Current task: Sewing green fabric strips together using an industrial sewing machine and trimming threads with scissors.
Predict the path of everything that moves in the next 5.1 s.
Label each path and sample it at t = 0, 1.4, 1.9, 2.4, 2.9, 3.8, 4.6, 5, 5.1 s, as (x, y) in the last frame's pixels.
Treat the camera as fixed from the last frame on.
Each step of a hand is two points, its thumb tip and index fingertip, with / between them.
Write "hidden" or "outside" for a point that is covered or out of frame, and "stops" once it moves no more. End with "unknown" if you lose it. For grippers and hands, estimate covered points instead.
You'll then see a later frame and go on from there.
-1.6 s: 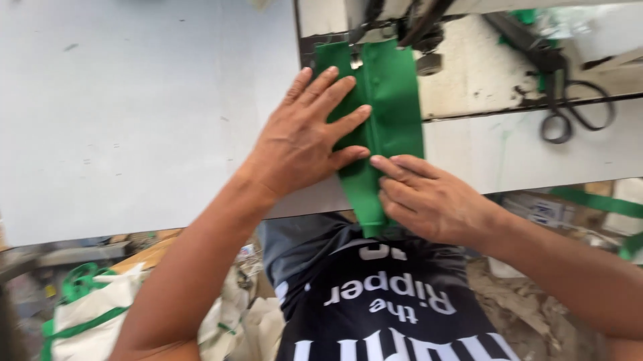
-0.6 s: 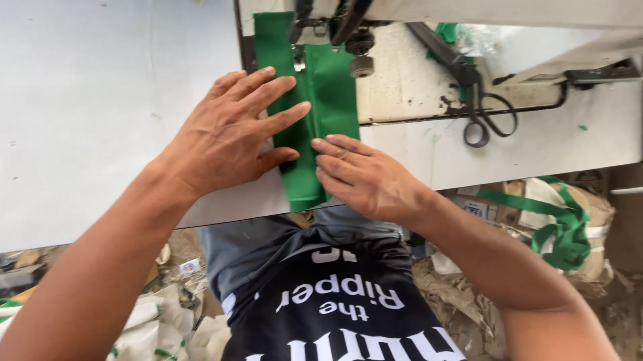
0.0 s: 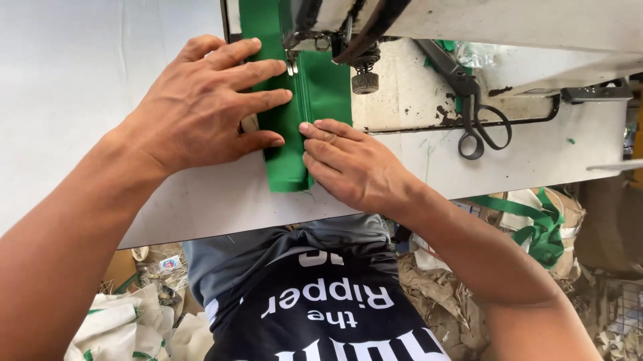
green fabric panel with zipper: (298, 82) (274, 55) (267, 33) (270, 24) (267, 21) (260, 21) outside stops
left hand: (283, 144)/(285, 99) (269, 92)/(285, 84) (280, 109)/(284, 96) (276, 96)/(281, 87) (275, 96)/(284, 83) (280, 86)/(273, 96) (281, 86)/(289, 71) (280, 91)/(290, 77) (279, 90)/(289, 78)
right hand: (312, 162)/(306, 160) (295, 104)/(293, 92) (302, 108)/(298, 102) (308, 102)/(299, 92) (307, 92)/(305, 97) (306, 87)/(303, 75) (308, 75)/(306, 64) (308, 81)/(307, 72) (307, 83)/(306, 75)

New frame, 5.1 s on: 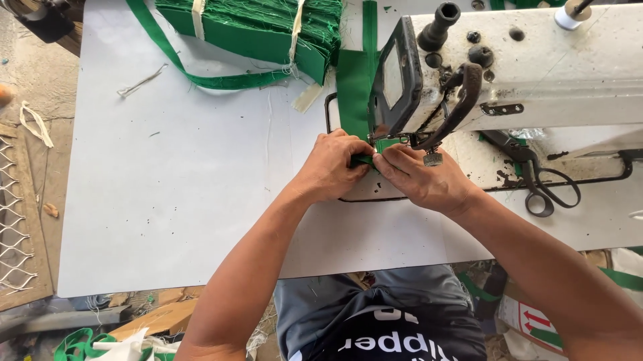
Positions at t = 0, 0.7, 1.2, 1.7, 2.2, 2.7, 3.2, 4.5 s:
green fabric panel with zipper: (358, 103) (356, 101) (360, 102) (357, 100) (356, 97) (356, 98) (354, 98) (359, 118)
left hand: (367, 169)/(374, 160) (372, 171)/(373, 168) (368, 169)/(375, 165) (366, 158)/(375, 149) (362, 158)/(373, 152) (363, 157)/(372, 151) (365, 163)/(373, 151) (367, 172)/(370, 171)
right hand: (387, 163)/(387, 158) (387, 168)/(376, 167) (401, 166)/(394, 160) (378, 157)/(379, 150) (383, 162)/(382, 148) (382, 162)/(378, 154) (397, 154)/(378, 159) (400, 188)/(390, 180)

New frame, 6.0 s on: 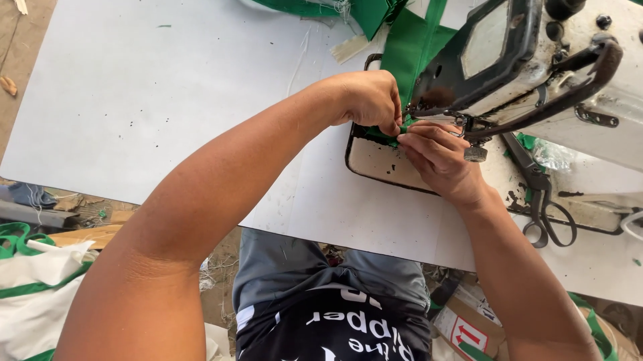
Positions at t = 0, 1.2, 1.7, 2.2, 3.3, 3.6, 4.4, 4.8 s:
green fabric panel with zipper: (410, 65) (408, 67) (405, 68) (406, 69) (405, 83) (404, 81) (394, 90) (392, 88)
black scissors: (537, 178) (537, 178) (537, 178) (537, 178) (537, 178) (565, 221) (436, 216) (439, 218)
left hand: (394, 133)/(405, 130) (391, 137)/(400, 136) (390, 139)/(395, 138) (389, 133)/(397, 141) (390, 140)/(390, 139) (391, 136)/(392, 137) (392, 131)/(392, 130) (393, 132)/(391, 129)
right hand: (399, 143)/(398, 141) (397, 138)/(405, 129) (406, 139)/(404, 136) (403, 140)/(404, 139) (472, 140)/(486, 161) (512, 162)/(505, 174) (401, 158)/(403, 192) (406, 157)/(402, 184)

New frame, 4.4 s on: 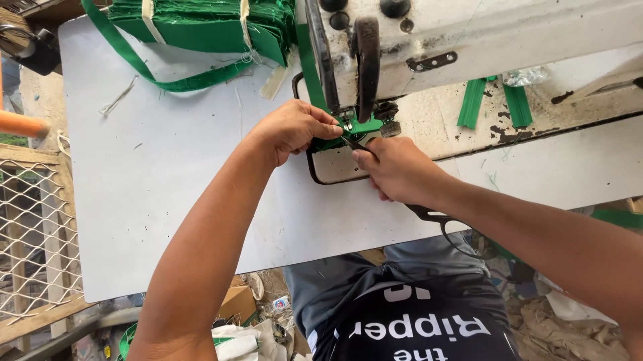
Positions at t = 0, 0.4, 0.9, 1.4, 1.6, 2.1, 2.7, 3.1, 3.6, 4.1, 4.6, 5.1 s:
green fabric panel with zipper: (320, 98) (318, 98) (319, 98) (319, 98) (319, 98) (319, 96) (320, 92) (318, 77) stops
black scissors: (402, 193) (403, 194) (404, 192) (403, 193) (403, 191) (438, 180) (523, 115) stops
left hand: (337, 133)/(338, 131) (339, 133)/(339, 130) (342, 139)/(339, 132) (342, 141)/(340, 134) (341, 141)/(340, 135) (340, 144)/(342, 137) (343, 142)/(345, 143) (337, 145)/(344, 138) (340, 141)/(344, 137) (331, 142)/(337, 130) (328, 138)/(339, 135) (327, 141)/(338, 129)
right hand: (354, 153)/(371, 181) (356, 150)/(367, 175) (354, 149)/(366, 172) (354, 151)/(366, 173) (353, 151)/(366, 172) (400, 164)/(413, 185) (386, 150)/(387, 123) (358, 140)/(361, 139) (351, 146)/(361, 139) (347, 139)/(360, 138) (353, 136)/(359, 133) (351, 138)/(355, 133)

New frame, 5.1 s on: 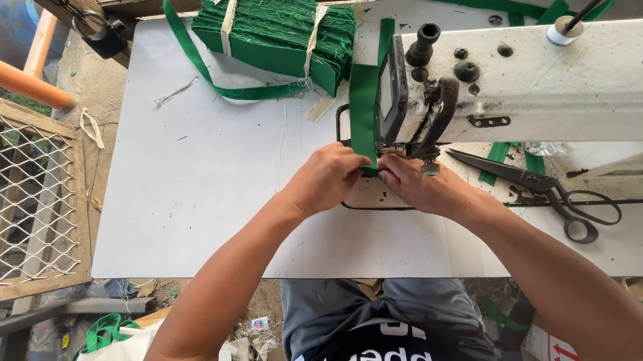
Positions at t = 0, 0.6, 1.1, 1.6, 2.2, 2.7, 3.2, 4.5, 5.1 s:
left hand: (357, 171)/(369, 162) (358, 179)/(361, 177) (352, 195)/(358, 200) (363, 199)/(367, 196) (365, 196)/(371, 194) (369, 204)/(372, 197) (370, 203)/(372, 173) (367, 176)/(372, 160) (389, 184)/(373, 165)
right hand: (379, 173)/(383, 170) (385, 178)/(391, 177) (387, 191)/(391, 194) (408, 196)/(396, 180) (401, 190)/(388, 184) (391, 204)/(383, 192) (407, 193)/(383, 184) (399, 192)/(399, 166) (430, 183)/(433, 180)

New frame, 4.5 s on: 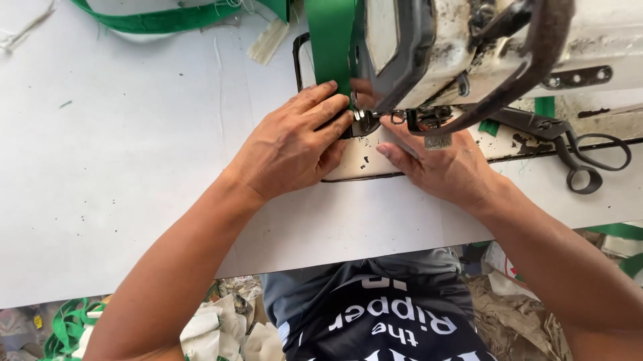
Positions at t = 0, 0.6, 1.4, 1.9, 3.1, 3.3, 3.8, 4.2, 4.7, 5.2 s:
green fabric panel with zipper: (333, 40) (322, 49) (314, 92) (306, 78) (293, 84) (295, 81) (302, 78) (302, 83) (298, 87) (304, 89)
left hand: (346, 140)/(352, 116) (376, 148)/(352, 122) (366, 162)/(356, 151) (337, 140)/(342, 150) (350, 130)/(340, 135) (355, 124)/(350, 126) (350, 124)/(361, 123) (343, 134)/(359, 125) (337, 145)/(352, 138) (340, 154)/(355, 141)
right hand: (385, 153)/(386, 121) (418, 130)/(421, 127) (398, 133)/(389, 123) (373, 164)/(366, 165) (362, 131)/(363, 135) (368, 130)/(367, 122) (362, 124)/(373, 124) (376, 125)/(367, 122) (368, 129)/(379, 139) (369, 167)/(368, 141)

